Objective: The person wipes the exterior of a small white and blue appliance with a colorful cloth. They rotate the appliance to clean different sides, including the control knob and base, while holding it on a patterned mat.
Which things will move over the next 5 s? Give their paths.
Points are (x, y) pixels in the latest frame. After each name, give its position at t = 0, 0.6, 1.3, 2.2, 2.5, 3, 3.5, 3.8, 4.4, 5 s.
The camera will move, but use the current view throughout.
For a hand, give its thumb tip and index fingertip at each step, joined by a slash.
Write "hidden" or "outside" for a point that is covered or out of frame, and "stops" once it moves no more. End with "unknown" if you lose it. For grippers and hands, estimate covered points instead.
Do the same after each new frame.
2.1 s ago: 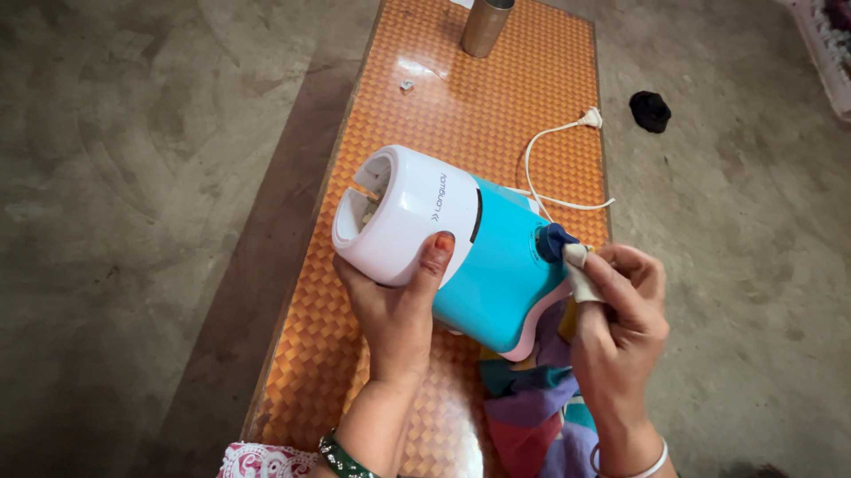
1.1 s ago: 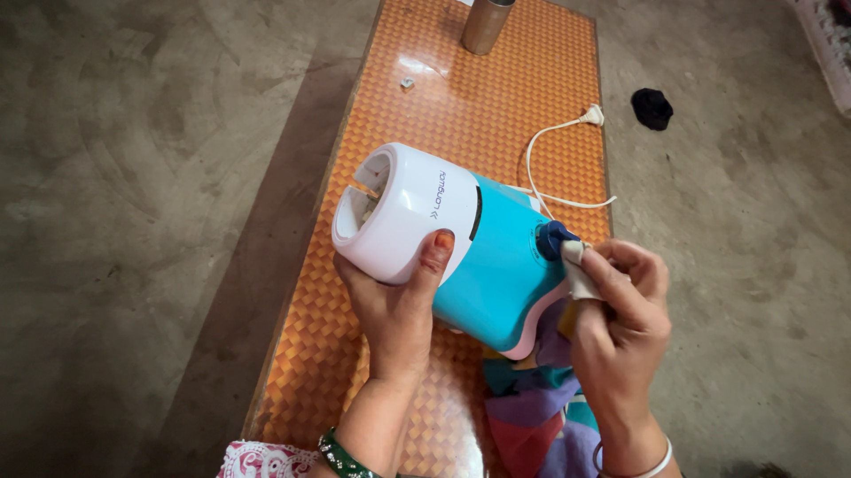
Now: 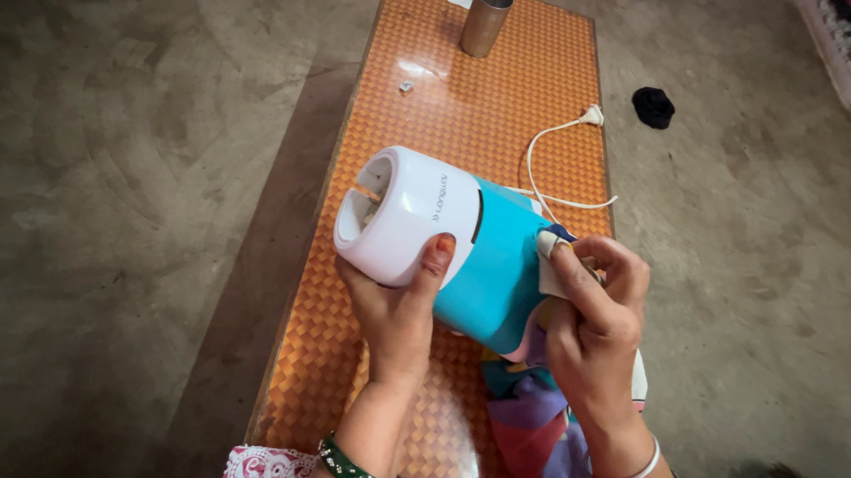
left hand: (445, 242)/(370, 204) (459, 253)/(378, 212) (458, 255)/(377, 212) (460, 253)/(375, 210) (464, 252)/(379, 214) (469, 254)/(379, 206) (460, 254)/(380, 212) (463, 254)/(375, 211) (451, 246)/(372, 204) (451, 248)/(372, 203)
right hand: (569, 301)/(555, 254) (606, 296)/(599, 255) (600, 293)/(587, 250) (594, 294)/(583, 246) (600, 291)/(588, 241) (598, 295)/(581, 244) (582, 313)/(574, 273) (557, 315)/(552, 275) (568, 323)/(557, 278) (578, 302)/(570, 279)

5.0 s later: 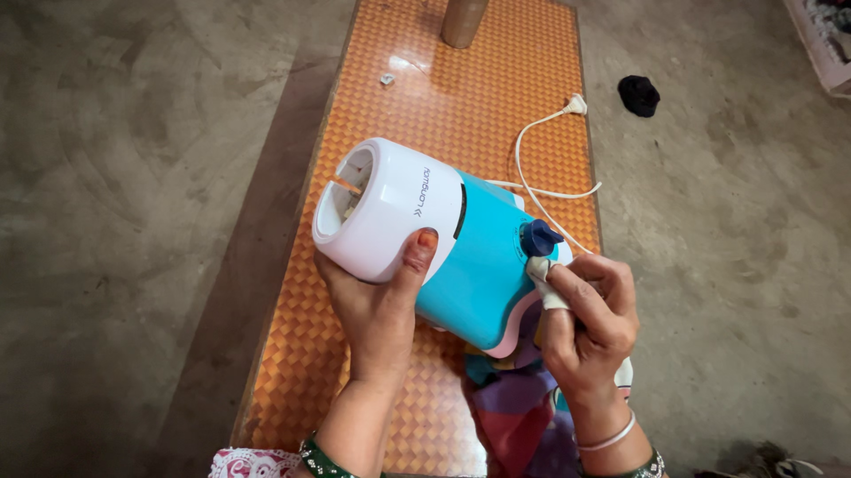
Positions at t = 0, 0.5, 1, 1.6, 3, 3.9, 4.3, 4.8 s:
white and blue mixer base: (441, 244) (441, 246) (446, 248) (438, 248) (441, 249) (439, 247) (428, 264) (427, 276)
colorful patterned cloth: (525, 388) (538, 383) (529, 394) (524, 389) (528, 391) (548, 387) (550, 387) (617, 397)
left hand: (426, 240)/(348, 198) (429, 240)/(352, 196) (426, 240)/(362, 193) (418, 237)/(346, 196) (419, 241)/(354, 197) (397, 232)/(356, 196) (360, 231)/(367, 209) (392, 247)/(389, 236)
right hand: (559, 290)/(550, 268) (577, 268)/(561, 235) (537, 294)/(533, 267) (561, 298)/(550, 269) (549, 300)/(548, 283) (571, 288)/(558, 253) (554, 270)/(534, 244) (534, 326)/(518, 287)

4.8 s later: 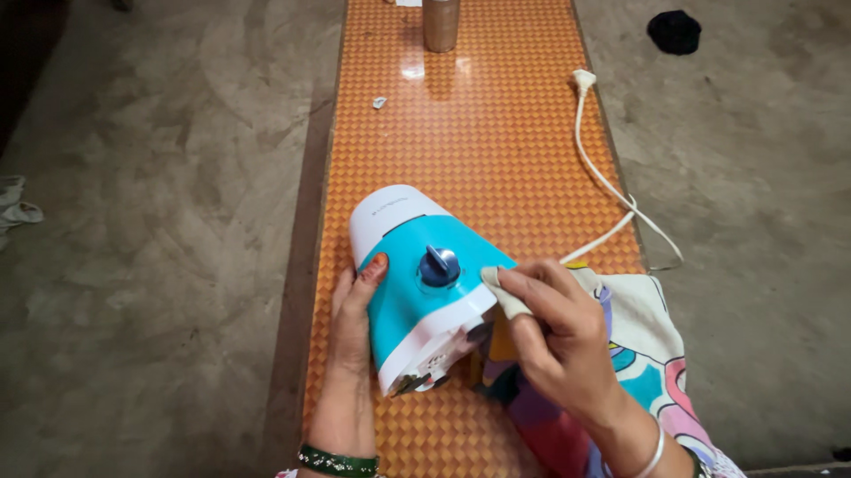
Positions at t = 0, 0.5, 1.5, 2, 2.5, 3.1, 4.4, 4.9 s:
white and blue mixer base: (425, 279) (450, 289) (445, 294) (446, 297) (450, 299) stops
colorful patterned cloth: (618, 372) (604, 359) (645, 336) (645, 343) (644, 347) (648, 351) (644, 343) (637, 349)
left hand: (377, 260)/(389, 249) (392, 262)/(407, 250) (403, 266)/(428, 260) (403, 264)/(427, 257) (413, 265)/(433, 256) (412, 263)/(434, 255) (407, 267)/(427, 257) (410, 270)/(430, 270)
right hand: (523, 310)/(495, 274) (642, 317)/(622, 275) (523, 308)/(506, 283) (496, 286)/(489, 278) (499, 284)/(488, 270) (511, 294)/(507, 272) (515, 301)/(523, 291) (502, 280)/(509, 272)

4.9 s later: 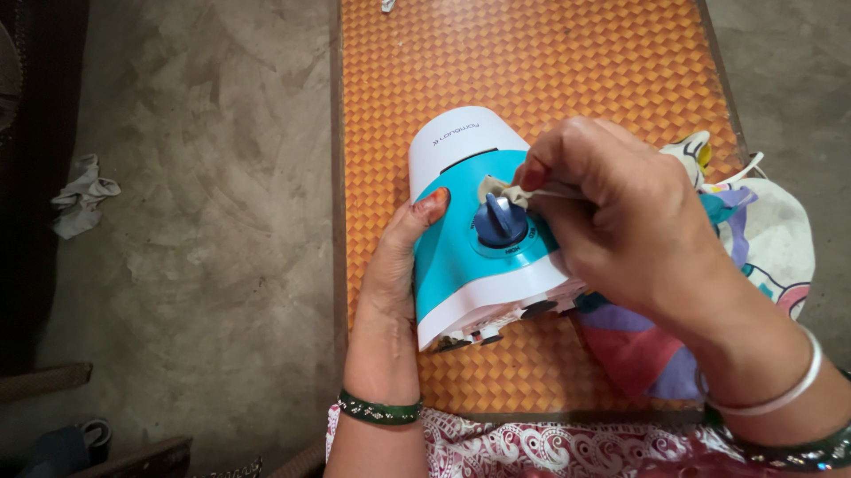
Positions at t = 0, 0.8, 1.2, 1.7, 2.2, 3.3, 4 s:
white and blue mixer base: (489, 227) (489, 227) (490, 226) (490, 229) (491, 222) (463, 179) (463, 179)
colorful patterned cloth: (731, 259) (726, 260) (662, 346) (652, 344) (685, 308) (521, 385) (535, 320)
left hand: (433, 202)/(460, 198) (432, 196)/(470, 190) (435, 197)/(462, 189) (436, 200)/(462, 189) (440, 189)/(382, 154) (494, 312)/(463, 298) (468, 241)/(432, 257)
right hand: (538, 195)/(542, 183) (535, 192)/(546, 183) (574, 236)/(570, 200) (557, 216)/(558, 196) (652, 198)/(639, 155) (535, 311)/(497, 245) (586, 224)/(557, 210)

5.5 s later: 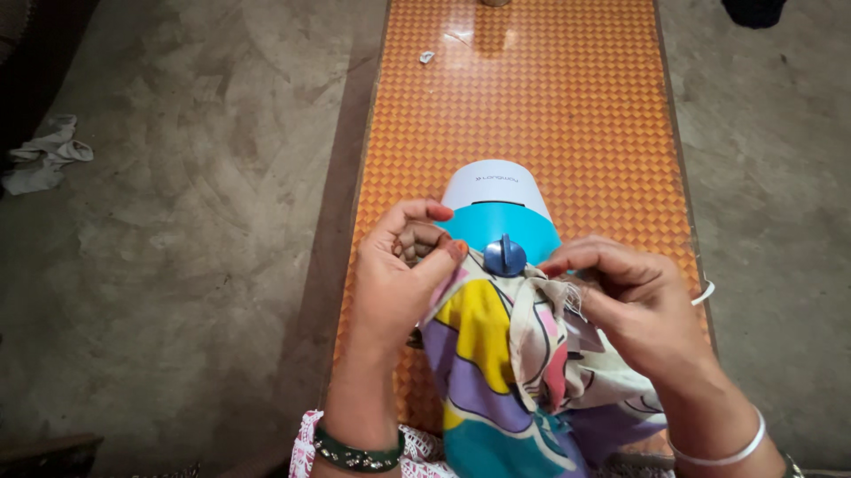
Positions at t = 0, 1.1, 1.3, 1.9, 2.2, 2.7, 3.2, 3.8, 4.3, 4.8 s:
left hand: (462, 244)/(447, 216) (485, 256)/(467, 216) (468, 245)/(438, 207) (480, 256)/(457, 216) (465, 242)/(431, 209) (472, 249)/(437, 213) (479, 249)/(450, 216) (462, 251)/(463, 228) (492, 273)/(479, 273) (470, 252)/(465, 259)
right hand: (567, 291)/(553, 275) (567, 262)/(589, 249) (566, 274)/(582, 256) (574, 264)/(599, 251) (570, 269)/(596, 254) (579, 269)/(606, 256) (588, 262)/(619, 250) (556, 277)/(562, 263) (571, 272)/(574, 274) (555, 281)/(564, 278)

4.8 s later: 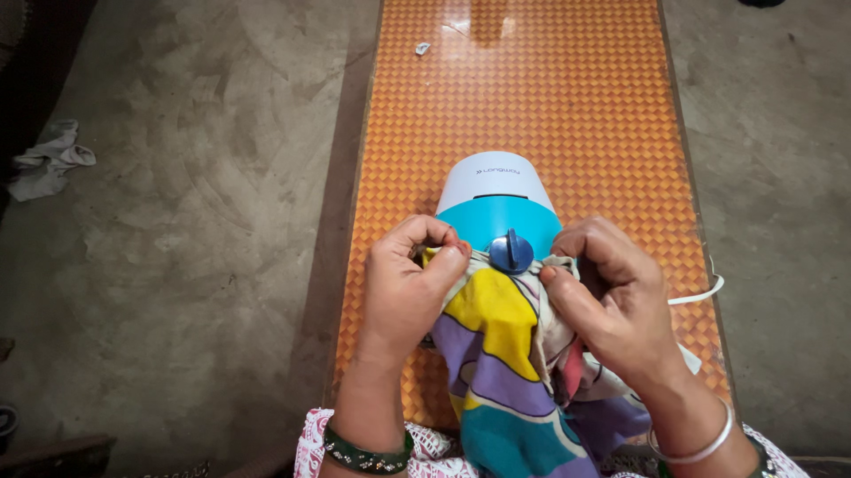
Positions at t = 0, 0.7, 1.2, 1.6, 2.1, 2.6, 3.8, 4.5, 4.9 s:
left hand: (462, 245)/(459, 253) (461, 244)/(449, 254) (475, 245)/(460, 253) (473, 254)/(457, 257) (455, 243)/(442, 252) (477, 256)/(459, 261) (474, 246)/(450, 253) (471, 242)/(446, 255) (460, 239)/(436, 255)
right hand: (550, 273)/(560, 269) (552, 264)/(559, 264) (568, 255)/(571, 256) (563, 262)/(566, 261) (556, 271)/(561, 268) (574, 259)/(578, 262) (562, 253)/(567, 257) (558, 250)/(563, 255) (553, 256)/(557, 259)

